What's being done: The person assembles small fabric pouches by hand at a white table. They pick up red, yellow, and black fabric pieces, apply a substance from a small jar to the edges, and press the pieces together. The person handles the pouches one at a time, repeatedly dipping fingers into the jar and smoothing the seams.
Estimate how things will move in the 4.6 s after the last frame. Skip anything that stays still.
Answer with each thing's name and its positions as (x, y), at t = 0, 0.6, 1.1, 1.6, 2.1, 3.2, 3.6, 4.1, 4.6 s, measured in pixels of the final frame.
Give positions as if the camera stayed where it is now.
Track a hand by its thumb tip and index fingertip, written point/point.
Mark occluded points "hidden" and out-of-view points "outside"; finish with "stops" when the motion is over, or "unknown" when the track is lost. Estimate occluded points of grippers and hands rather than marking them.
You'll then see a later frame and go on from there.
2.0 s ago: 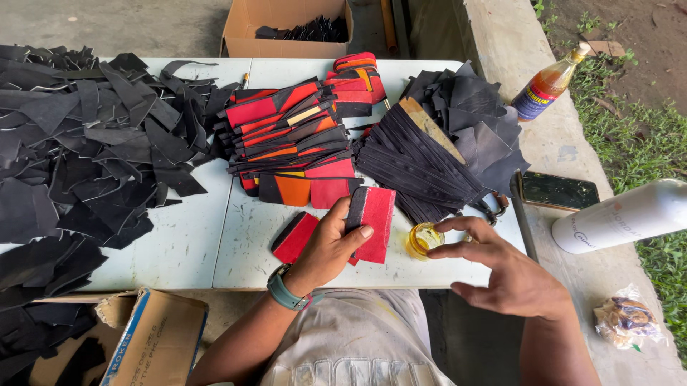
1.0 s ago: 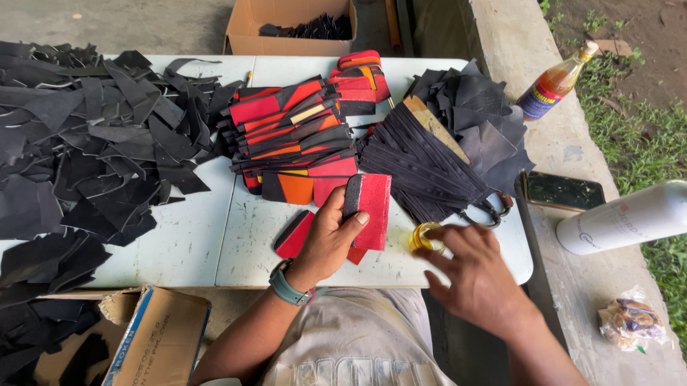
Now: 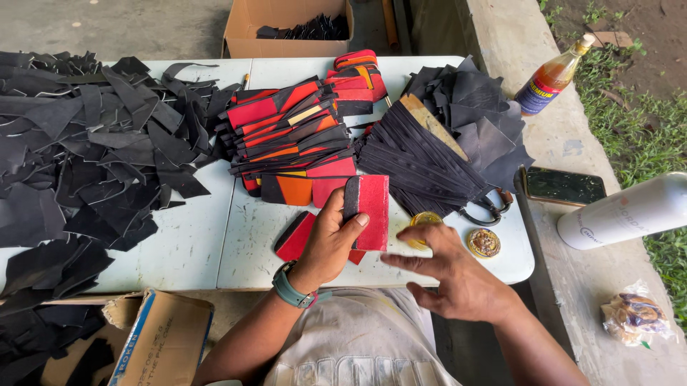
red fabric piece with black strip: (367, 211) (375, 233) (374, 221) (350, 206) (292, 228) stops
plain red fabric piece: (356, 255) (356, 255) (356, 255) (356, 255) (356, 255) (374, 231) (395, 243) (396, 237) (384, 229)
left hand: (366, 215)/(369, 194) (372, 234)/(381, 208) (370, 223)/(376, 201) (344, 209)/(348, 187) (291, 233)/(288, 209) (373, 220)/(373, 205) (387, 228)/(385, 209) (383, 224)/(379, 203) (374, 216)/(369, 196)
right hand: (412, 291)/(385, 259) (437, 227)/(408, 195) (421, 272)/(387, 253) (409, 284)/(382, 263) (436, 260)/(429, 228) (466, 291)/(440, 243) (446, 265)/(424, 216) (439, 267)/(408, 233) (432, 277)/(416, 253)

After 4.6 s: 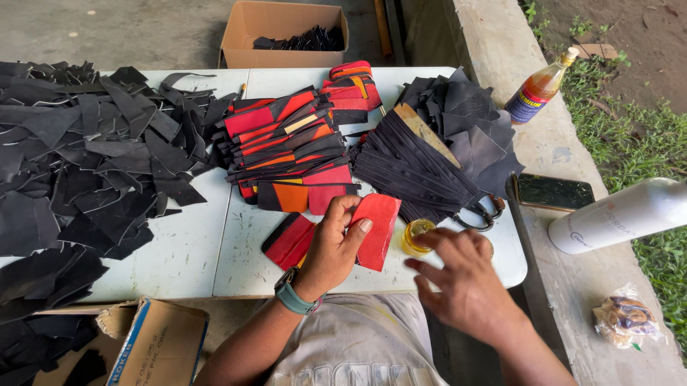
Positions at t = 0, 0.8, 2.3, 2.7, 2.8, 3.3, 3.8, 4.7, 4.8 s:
plain red fabric piece: (375, 231) (369, 213) (366, 214) (366, 211) (366, 212) (377, 233) (371, 215) (284, 229) (285, 228)
left hand: (367, 222)/(362, 202) (368, 221)/(368, 200) (366, 224)/(365, 204) (365, 221)/(364, 199) (365, 221)/(364, 198) (373, 239)/(378, 212) (369, 223)/(368, 196) (280, 233)/(273, 213) (279, 235)/(270, 215)
right hand: (424, 280)/(408, 257) (412, 272)/(391, 236) (423, 252)/(417, 229) (410, 283)/(381, 264) (412, 281)/(383, 261) (434, 230)/(412, 196) (410, 275)/(381, 256) (465, 261)/(468, 237) (463, 260)/(466, 233)

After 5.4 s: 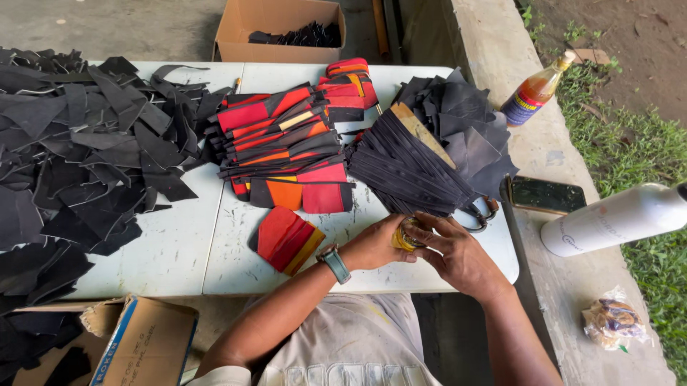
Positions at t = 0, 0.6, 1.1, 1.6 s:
small glass jar of yellow glue: (406, 238) (417, 244) (423, 241) (435, 233)
gold jar lid: (412, 231) (418, 236) (425, 234) (440, 226)
left hand: (418, 260)/(416, 214) (427, 263)/(410, 230) (414, 224)/(418, 198) (414, 198)/(415, 194)
right hand: (419, 253)/(408, 227) (433, 245)/(463, 202) (448, 205)/(465, 180) (423, 239)/(452, 186)

